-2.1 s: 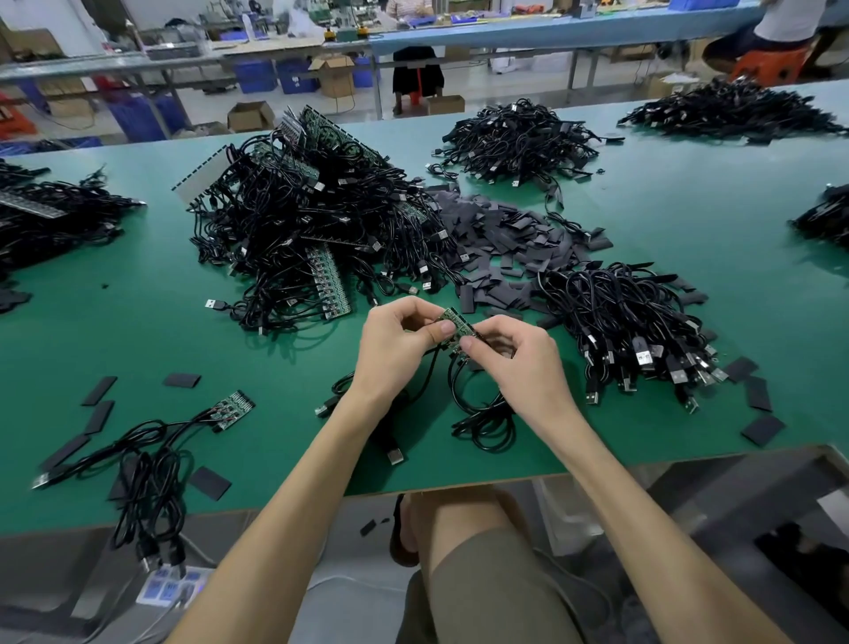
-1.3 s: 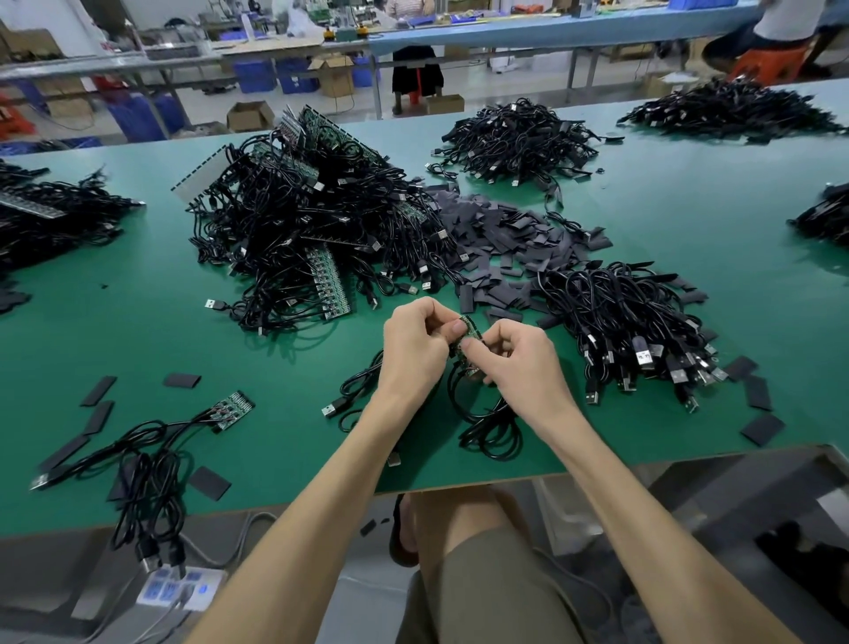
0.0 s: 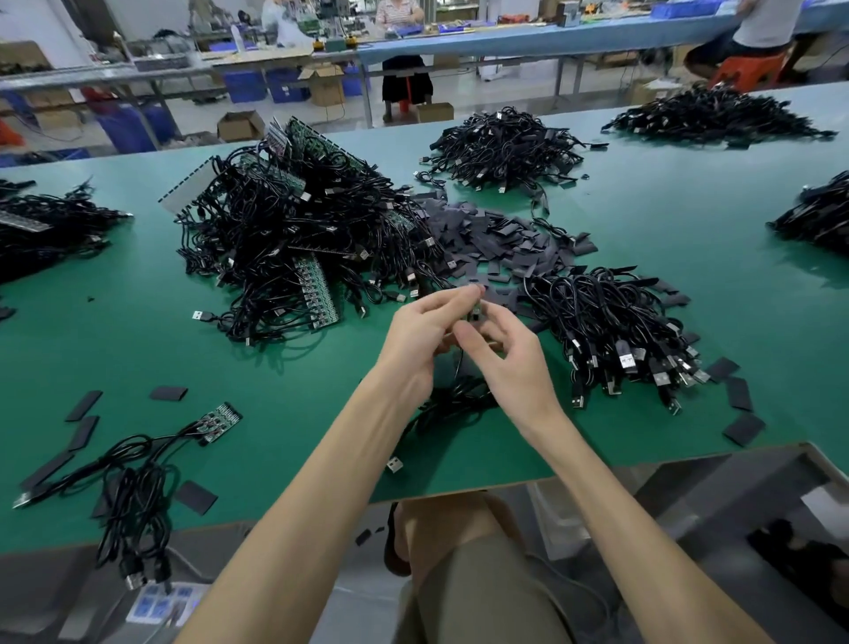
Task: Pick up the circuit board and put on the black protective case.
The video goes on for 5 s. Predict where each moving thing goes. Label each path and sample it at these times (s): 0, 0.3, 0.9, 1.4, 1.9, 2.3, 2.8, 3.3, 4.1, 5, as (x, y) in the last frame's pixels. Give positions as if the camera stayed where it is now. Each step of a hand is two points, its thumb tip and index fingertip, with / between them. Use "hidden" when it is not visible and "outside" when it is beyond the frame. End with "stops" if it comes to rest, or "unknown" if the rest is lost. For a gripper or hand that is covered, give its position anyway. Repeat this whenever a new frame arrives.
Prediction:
green circuit board strip with cables: hidden (376, 356) (316, 346) stops
small circuit board with USB cable: (475, 315) (505, 304) (532, 295) (483, 312) (484, 312) (478, 318) (464, 315) (470, 313) (450, 322) (451, 325)
black protective sleeve: hidden hidden hidden hidden (465, 320) (467, 315) (456, 316) (438, 308) (435, 310) (430, 306)
left hand: (476, 293)/(480, 294) (454, 314)/(472, 330) (395, 313)/(400, 326) (450, 305)/(441, 299) (463, 315)/(469, 310) (460, 324)/(465, 316) (462, 331)/(458, 313) (431, 304)/(441, 307) (423, 304)/(439, 309) (430, 306)/(424, 296)
right hand: (456, 324)/(465, 299) (490, 315)/(484, 324) (524, 306)/(504, 318) (479, 324)/(469, 340) (482, 322)/(475, 337) (472, 329)/(470, 342) (475, 332)/(461, 332) (476, 328)/(480, 333) (463, 339)/(472, 346) (461, 338)/(468, 347)

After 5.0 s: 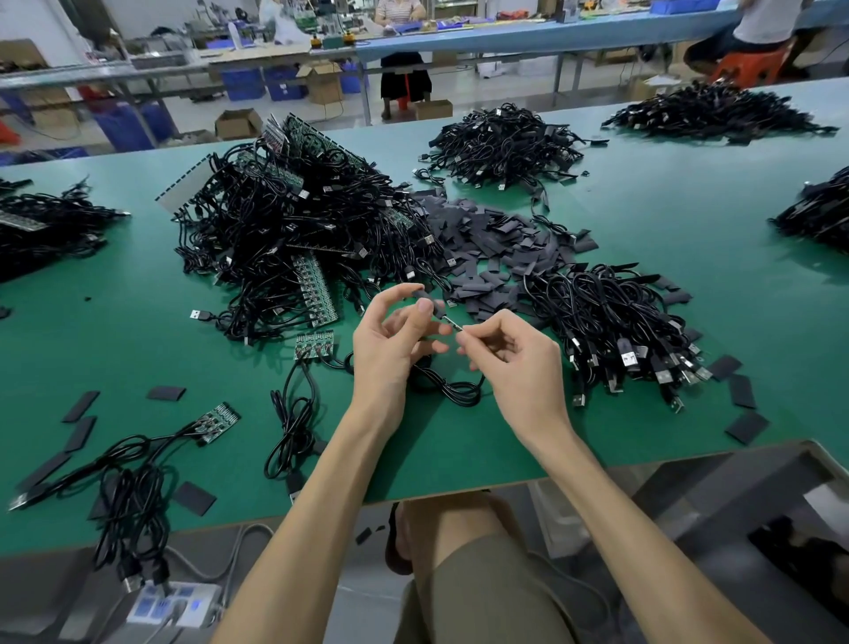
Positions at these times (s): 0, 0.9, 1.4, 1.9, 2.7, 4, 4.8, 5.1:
black protective sleeve: (430, 304) (444, 319) (450, 330) (445, 319) (452, 323) (451, 319) (451, 322) (449, 327)
left hand: (430, 303)/(424, 293) (447, 315)/(431, 316) (444, 312)/(435, 331) (432, 304)/(436, 292) (443, 316)/(444, 298) (452, 324)/(453, 316) (454, 321)/(453, 297) (441, 317)/(450, 317)

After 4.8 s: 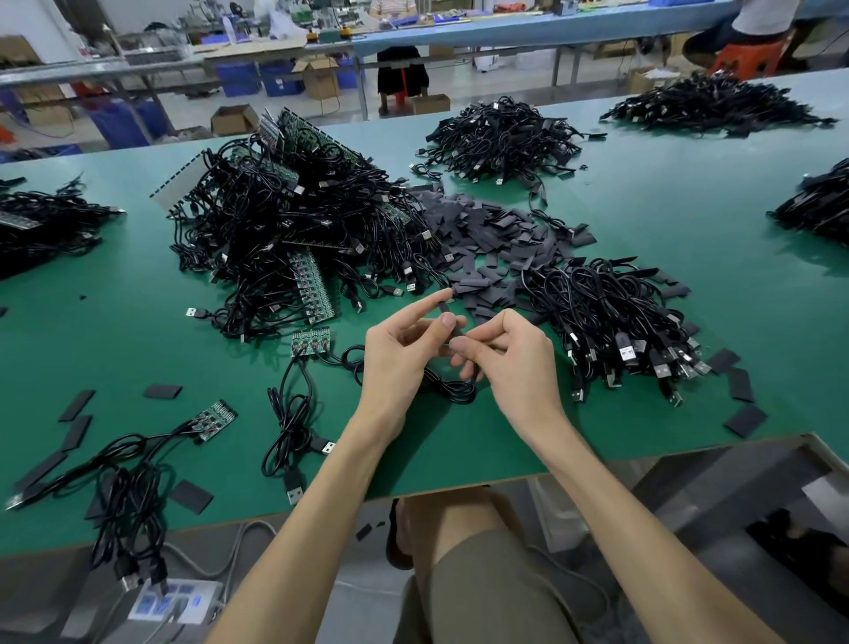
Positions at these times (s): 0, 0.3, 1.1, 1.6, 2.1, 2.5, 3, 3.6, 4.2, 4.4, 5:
green circuit board strip with cables: (310, 343) (310, 343) (310, 343) (310, 343) (310, 343) (321, 345) (383, 350) (420, 347) (409, 345) (392, 339) (354, 333)
small circuit board with USB cable: (454, 333) (449, 332) (506, 352) (528, 278) (564, 290) (564, 290) hidden hidden hidden hidden hidden
small circuit board with USB cable: hidden hidden hidden hidden hidden hidden hidden (441, 348) (446, 350) (452, 337) (497, 307)
left hand: (450, 316)/(449, 292) (437, 313)/(447, 313) (491, 359)/(497, 357) (511, 269)/(520, 266) (496, 297)/(512, 280) (311, 350)/(321, 321) (397, 349)/(381, 309) (436, 347)/(434, 343) (431, 336)/(426, 339) (404, 337)/(405, 336) (353, 337)/(369, 330)
right hand: (453, 342)/(470, 345) (447, 343)/(467, 342) (527, 296)/(499, 310) (483, 334)/(470, 338) (476, 345)/(466, 330) (468, 339)/(461, 322) (443, 350)/(444, 323) (440, 355)/(447, 359) (438, 352)/(449, 364) (444, 340)/(451, 351) (502, 308)/(494, 310)

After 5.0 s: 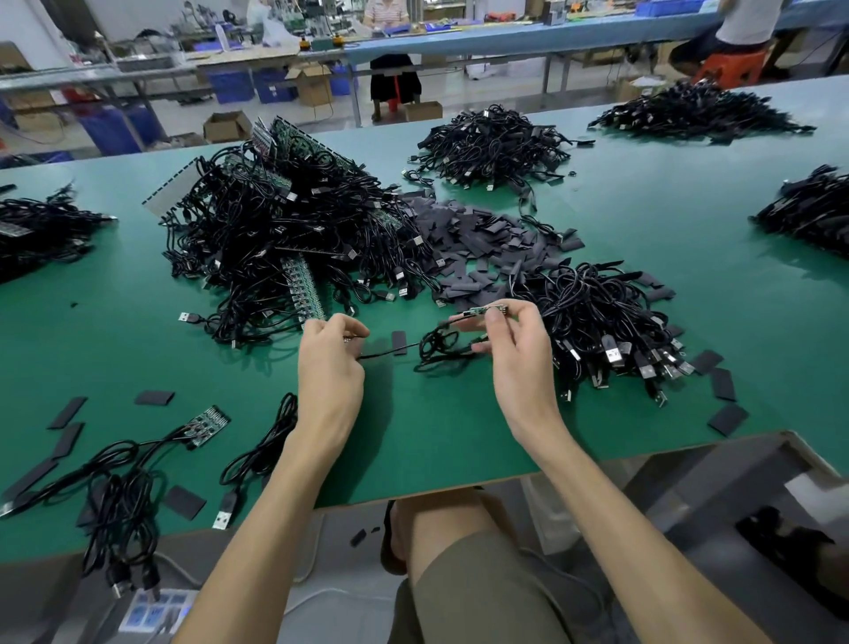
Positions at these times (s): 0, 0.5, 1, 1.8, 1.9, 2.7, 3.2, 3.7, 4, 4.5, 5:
green circuit board strip with cables: (348, 337) hidden hidden hidden hidden (271, 379) (275, 373) stops
small circuit board with USB cable: (488, 311) (519, 305) (490, 312) (446, 331) (418, 352) (468, 317) (479, 308) (480, 313) (469, 333) (481, 326) (442, 347)
black protective sleeve: (399, 343) (399, 343) (399, 343) (399, 343) (399, 343) (399, 343) (396, 353) (401, 341) (416, 349) (412, 337) (408, 338)
left hand: (347, 342)/(362, 335) (331, 348)/(354, 332) (439, 368)/(429, 356) (417, 358)/(421, 355) (410, 358)/(415, 348) (319, 348)/(318, 330) (408, 354)/(401, 343) (380, 326)/(387, 332) (402, 335)/(411, 342) (416, 346)/(421, 339) (413, 336)/(424, 339)
right hand: (493, 312)/(485, 314) (530, 304)/(518, 307) (494, 308)/(488, 313) (449, 328)/(447, 336) (426, 352)/(423, 356) (477, 314)/(472, 325) (491, 312)/(476, 310) (455, 318)/(445, 334) (430, 354)/(432, 361) (434, 340)/(446, 341) (451, 358)/(449, 338)

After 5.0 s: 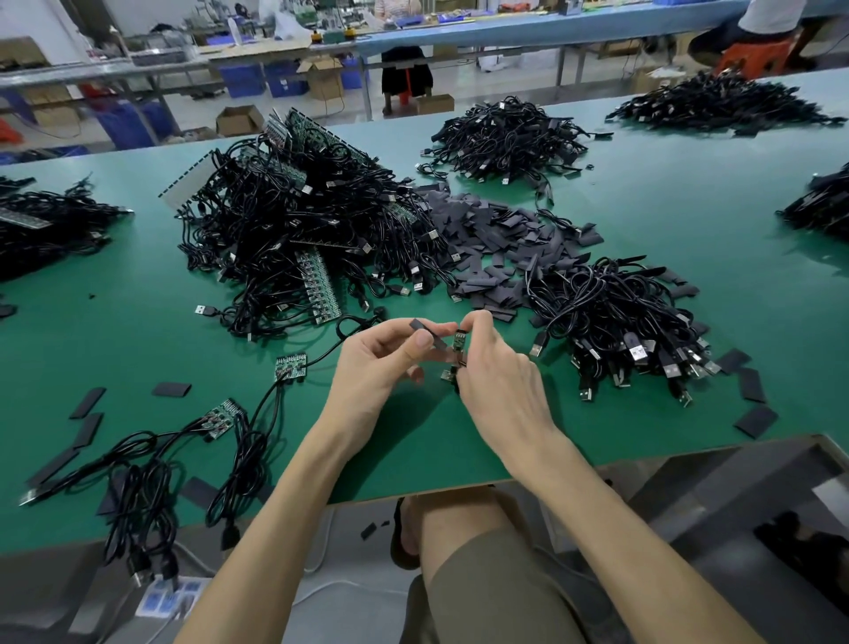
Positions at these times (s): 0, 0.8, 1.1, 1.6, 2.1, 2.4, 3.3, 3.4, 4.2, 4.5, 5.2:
small circuit board with USB cable: (459, 343) (448, 365) (436, 360) (448, 329) (446, 333) (446, 332) (452, 336) (444, 347) (447, 345) (442, 350) (441, 357)
black protective sleeve: (427, 333) (422, 338) (407, 329) (403, 329) (421, 338) (421, 337) (421, 334) (415, 332) (423, 341) (428, 348) (432, 356)
left hand: (431, 331)/(441, 335) (438, 342)/(438, 354) (421, 331)/(421, 347) (406, 323)/(409, 332) (437, 348)/(441, 334) (436, 348)/(443, 332) (429, 344)/(429, 326) (427, 340)/(426, 324) (430, 351)/(432, 329) (438, 358)/(442, 341) (444, 366)/(448, 348)
right hand: (468, 354)/(466, 334) (461, 367)/(455, 334) (430, 368)/(440, 337) (466, 330)/(462, 344) (462, 332)/(456, 351) (463, 332)/(455, 351) (466, 335)/(464, 358) (456, 343)/(458, 365) (454, 342)/(453, 364) (448, 348)/(449, 369) (449, 348)/(460, 364)

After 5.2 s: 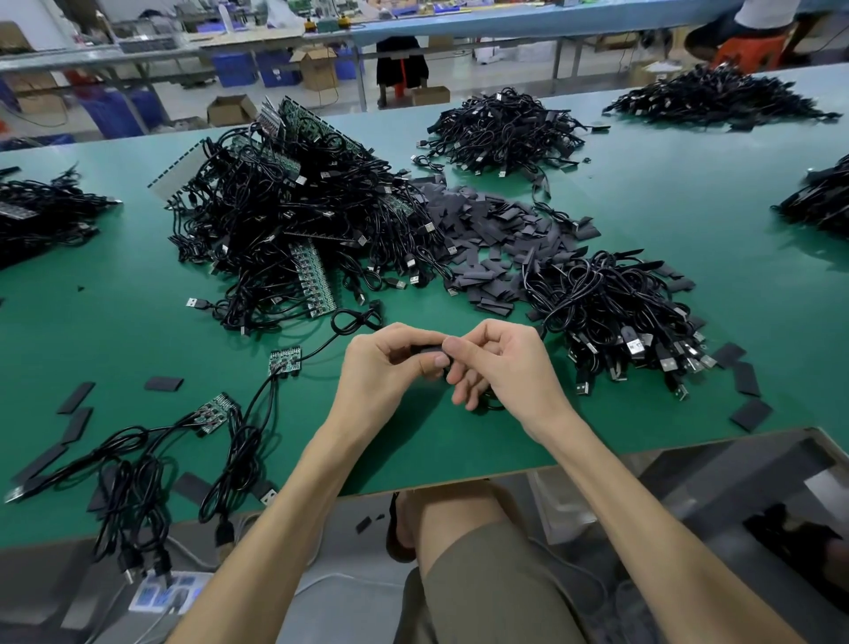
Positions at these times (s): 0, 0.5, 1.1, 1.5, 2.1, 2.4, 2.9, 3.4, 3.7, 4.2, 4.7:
green circuit board strip with cables: (284, 360) (284, 360) (284, 360) (284, 360) (284, 360) (284, 360) (284, 360) (359, 366) (407, 370) (448, 350) (449, 351)
small circuit board with USB cable: (438, 351) (439, 346) (441, 345) (440, 332) (443, 322) (535, 254) (597, 272) hidden hidden hidden hidden
black protective sleeve: (428, 349) (429, 346) (435, 342) (434, 331) (438, 325) (531, 256) hidden hidden hidden hidden hidden
left hand: (441, 359)/(445, 341) (441, 355)/(446, 335) (426, 339)/(434, 339) (417, 323)/(419, 321) (450, 326)/(458, 312) (548, 256)/(551, 244) (404, 272)/(421, 252) (328, 354)/(315, 332) (412, 355)/(405, 324) (452, 328)/(450, 314) (444, 336)/(445, 335)
right hand: (446, 341)/(457, 358) (448, 339)/(464, 353) (447, 343)/(469, 354) (453, 335)/(458, 335) (521, 301)/(505, 287) (491, 329)/(482, 316) (482, 336)/(473, 320) (473, 342)/(461, 330) (444, 351)/(445, 334) (456, 338)/(453, 344) (452, 342)/(456, 352)

